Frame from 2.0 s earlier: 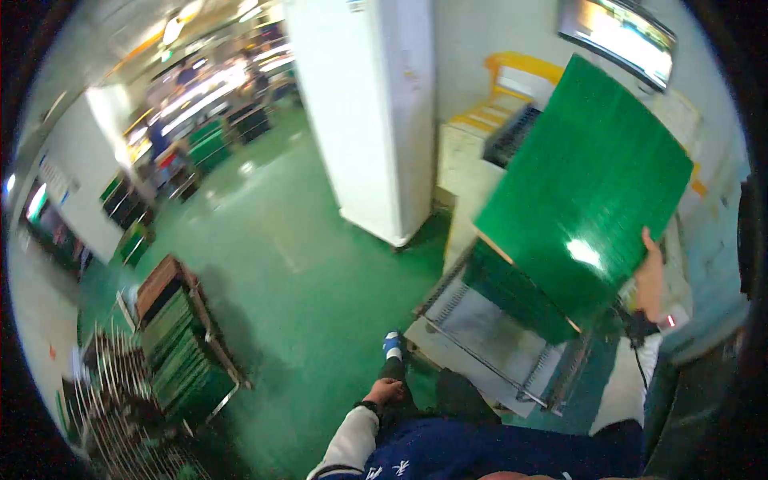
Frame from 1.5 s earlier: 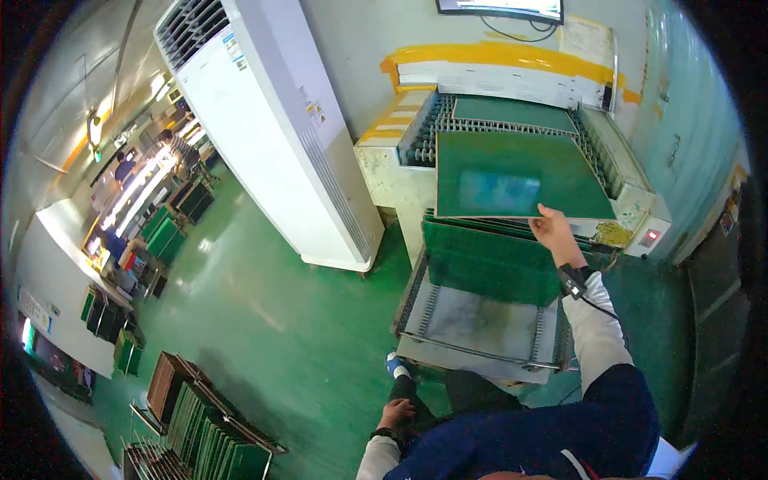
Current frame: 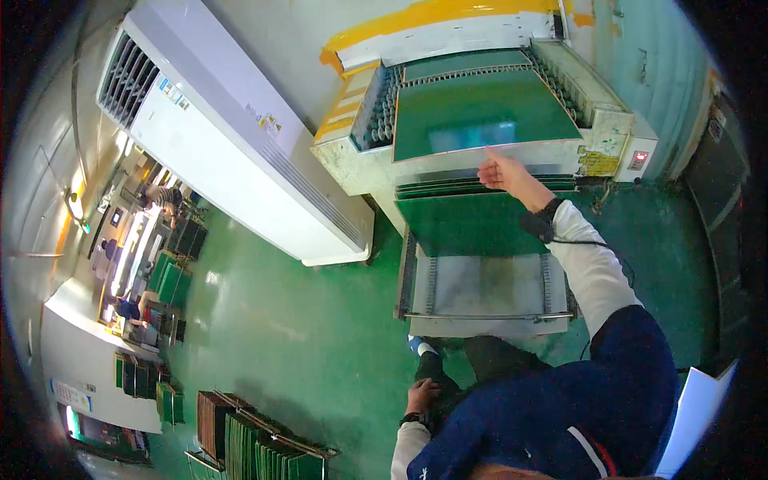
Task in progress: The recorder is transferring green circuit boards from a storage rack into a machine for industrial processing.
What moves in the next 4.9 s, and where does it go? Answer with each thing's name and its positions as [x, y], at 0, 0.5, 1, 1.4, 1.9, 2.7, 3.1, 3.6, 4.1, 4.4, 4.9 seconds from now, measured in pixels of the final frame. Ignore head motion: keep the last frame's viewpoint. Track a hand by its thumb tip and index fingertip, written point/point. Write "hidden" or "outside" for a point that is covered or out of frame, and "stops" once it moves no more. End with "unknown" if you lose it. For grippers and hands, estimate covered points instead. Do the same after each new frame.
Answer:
right hand: [488, 151]/[483, 168] [482, 197]/[487, 192] [492, 206]/[496, 200] stops

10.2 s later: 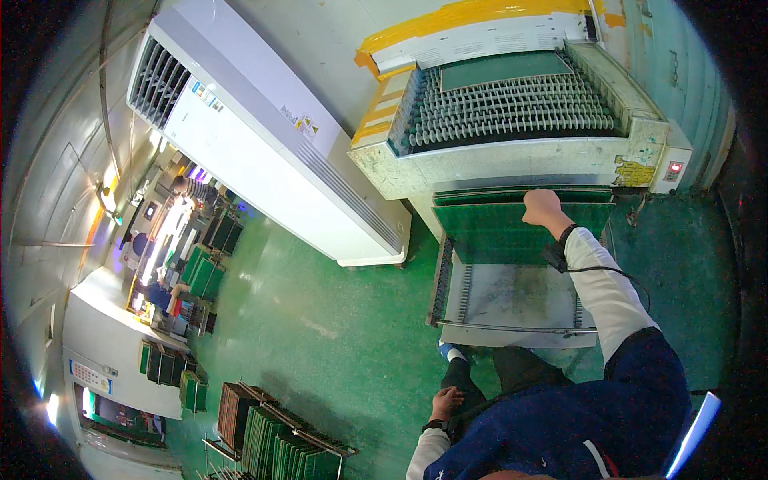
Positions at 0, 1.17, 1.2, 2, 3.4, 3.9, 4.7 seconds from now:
green circuit board: [512, 233] [512, 233] [512, 233] [513, 234] [515, 238] [507, 226] [485, 94]
right hand: [531, 215]/[535, 209] [533, 213]/[534, 210] [533, 213]/[534, 210] [532, 213]/[533, 209] [527, 220]/[527, 208] [526, 198]/[528, 183] [563, 52]/[559, 52]

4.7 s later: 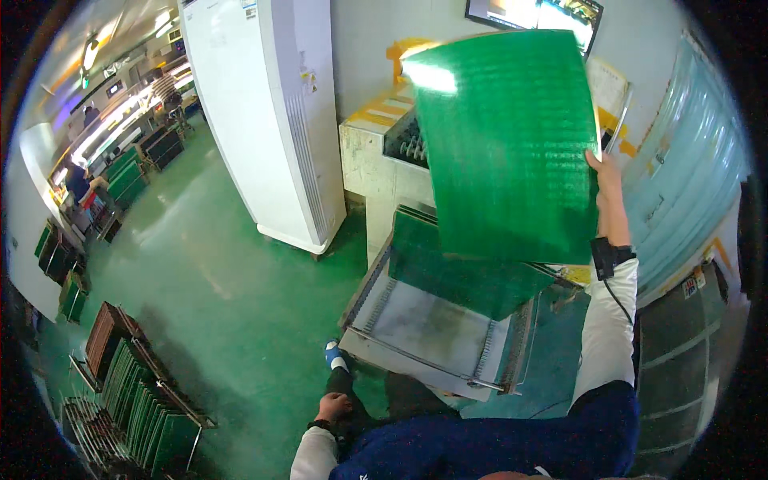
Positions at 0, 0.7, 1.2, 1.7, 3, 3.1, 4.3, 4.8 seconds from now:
right hand: [585, 152]/[581, 149] [521, 182]/[522, 188] [505, 174]/[505, 175] [483, 178]/[492, 166] [465, 264]/[472, 244] [466, 262]/[472, 243] [467, 252]/[478, 238] [467, 250]/[478, 237]

